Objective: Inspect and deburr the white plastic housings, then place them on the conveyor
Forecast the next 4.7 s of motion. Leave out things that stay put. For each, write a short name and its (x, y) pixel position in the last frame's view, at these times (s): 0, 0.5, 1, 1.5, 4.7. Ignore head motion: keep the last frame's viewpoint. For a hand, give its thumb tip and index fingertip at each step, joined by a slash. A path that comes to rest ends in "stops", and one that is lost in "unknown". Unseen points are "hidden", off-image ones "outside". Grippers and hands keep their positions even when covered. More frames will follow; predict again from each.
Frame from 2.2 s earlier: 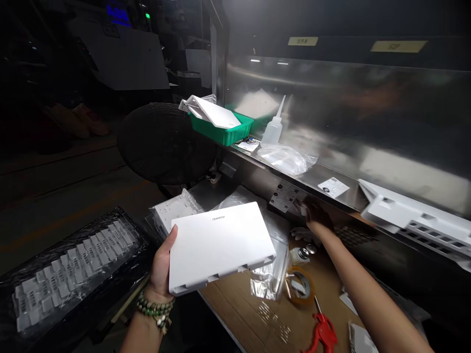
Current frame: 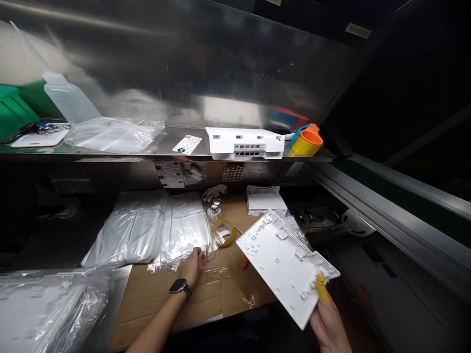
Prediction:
white plastic housing: (286, 265) (267, 260) (192, 286) (235, 261) (287, 241)
clear plastic bag: (184, 231) (184, 231) (183, 231) (182, 232) (292, 250)
right hand: (317, 273)/(304, 264) (296, 266)/(284, 256) (219, 255)/(217, 260) (258, 257)/(250, 252) (329, 260)/(328, 261)

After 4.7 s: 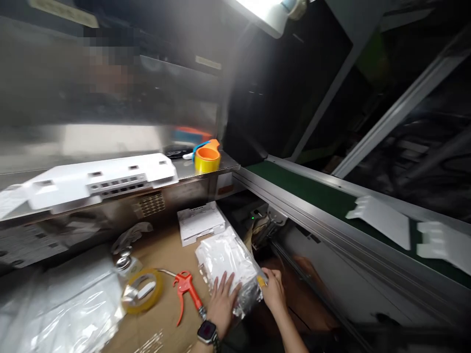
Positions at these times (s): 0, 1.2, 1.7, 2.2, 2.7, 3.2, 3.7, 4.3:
white plastic housing: (383, 219) (125, 310) outside outside outside outside outside outside
small white wipe: (146, 288) hidden hidden hidden hidden hidden (137, 291) (63, 340)
left hand: (233, 304)/(244, 281) outside/(24, 315) unknown
right hand: (261, 266)/(263, 266) (206, 291)/(191, 278) outside (144, 323)/(125, 312) (156, 311)/(137, 301) (153, 317)/(129, 320) (141, 286)/(144, 277) (63, 347)/(58, 335)

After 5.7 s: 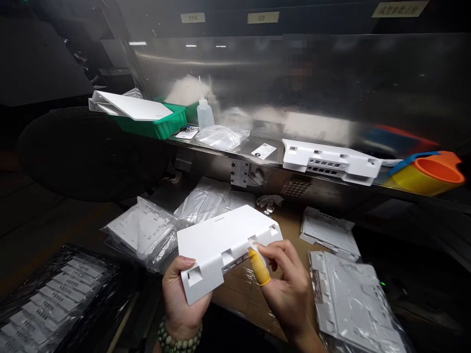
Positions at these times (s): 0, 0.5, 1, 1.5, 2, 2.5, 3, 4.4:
white plastic housing: (227, 245) (226, 247) (229, 247) (233, 248) (232, 256) (241, 261) (255, 262) (235, 230)
small white wipe: (255, 249) (226, 266) (203, 284) (297, 236) (299, 241) (305, 248) (333, 258) (228, 271)
left hand: (194, 258)/(194, 231) (199, 259)/(201, 232) (193, 240)/(215, 225) (142, 261)/(192, 233) (152, 257)/(196, 243) (174, 242)/(204, 231) (224, 274)/(223, 257) (221, 225)/(235, 214)
right hand: (258, 254)/(253, 250) (234, 270)/(230, 265) (223, 292)/(216, 281) (298, 236)/(288, 233) (295, 248)/(286, 240) (299, 257)/(295, 245) (341, 261)/(325, 255) (248, 274)/(237, 265)

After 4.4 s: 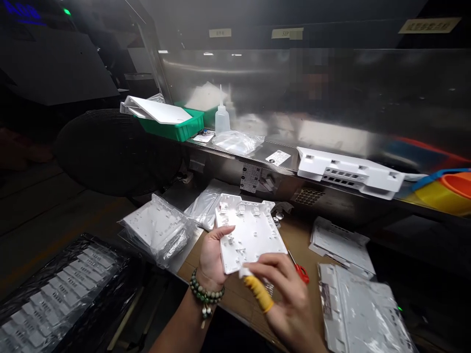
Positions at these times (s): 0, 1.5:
white plastic housing: (249, 233) (221, 264)
small white wipe: (244, 273) (293, 242)
left hand: (236, 227)/(248, 218) (187, 270)/(196, 240)
right hand: (263, 278)/(253, 267) (306, 254)/(295, 243)

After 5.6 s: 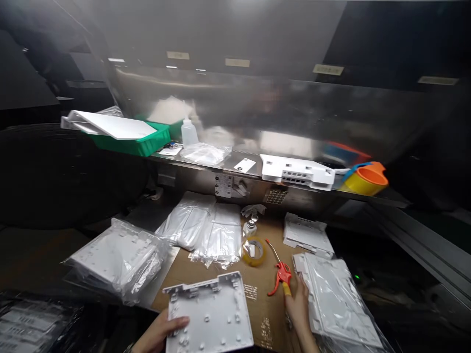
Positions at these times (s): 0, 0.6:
white plastic housing: (208, 316) (307, 309)
left hand: (187, 315)/(195, 309) (241, 267)/(239, 259)
right hand: (282, 281)/(286, 271) (357, 330)/(335, 317)

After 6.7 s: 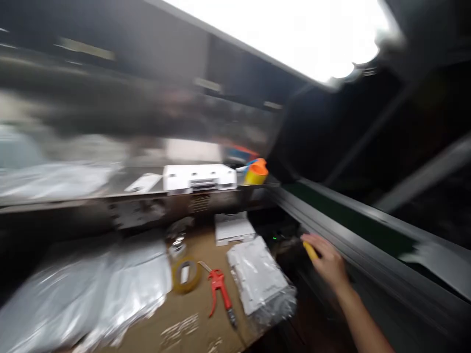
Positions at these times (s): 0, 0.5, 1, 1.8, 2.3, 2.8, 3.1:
white plastic housing: (440, 262) outside (278, 249) (134, 324) (148, 314) (147, 311) (153, 304)
right hand: (313, 247)/(303, 241) (436, 252)/(448, 250) (310, 264)/(299, 249) (212, 287)/(207, 271) (217, 285)/(213, 268) (234, 294)/(226, 280) (235, 287)/(227, 272)

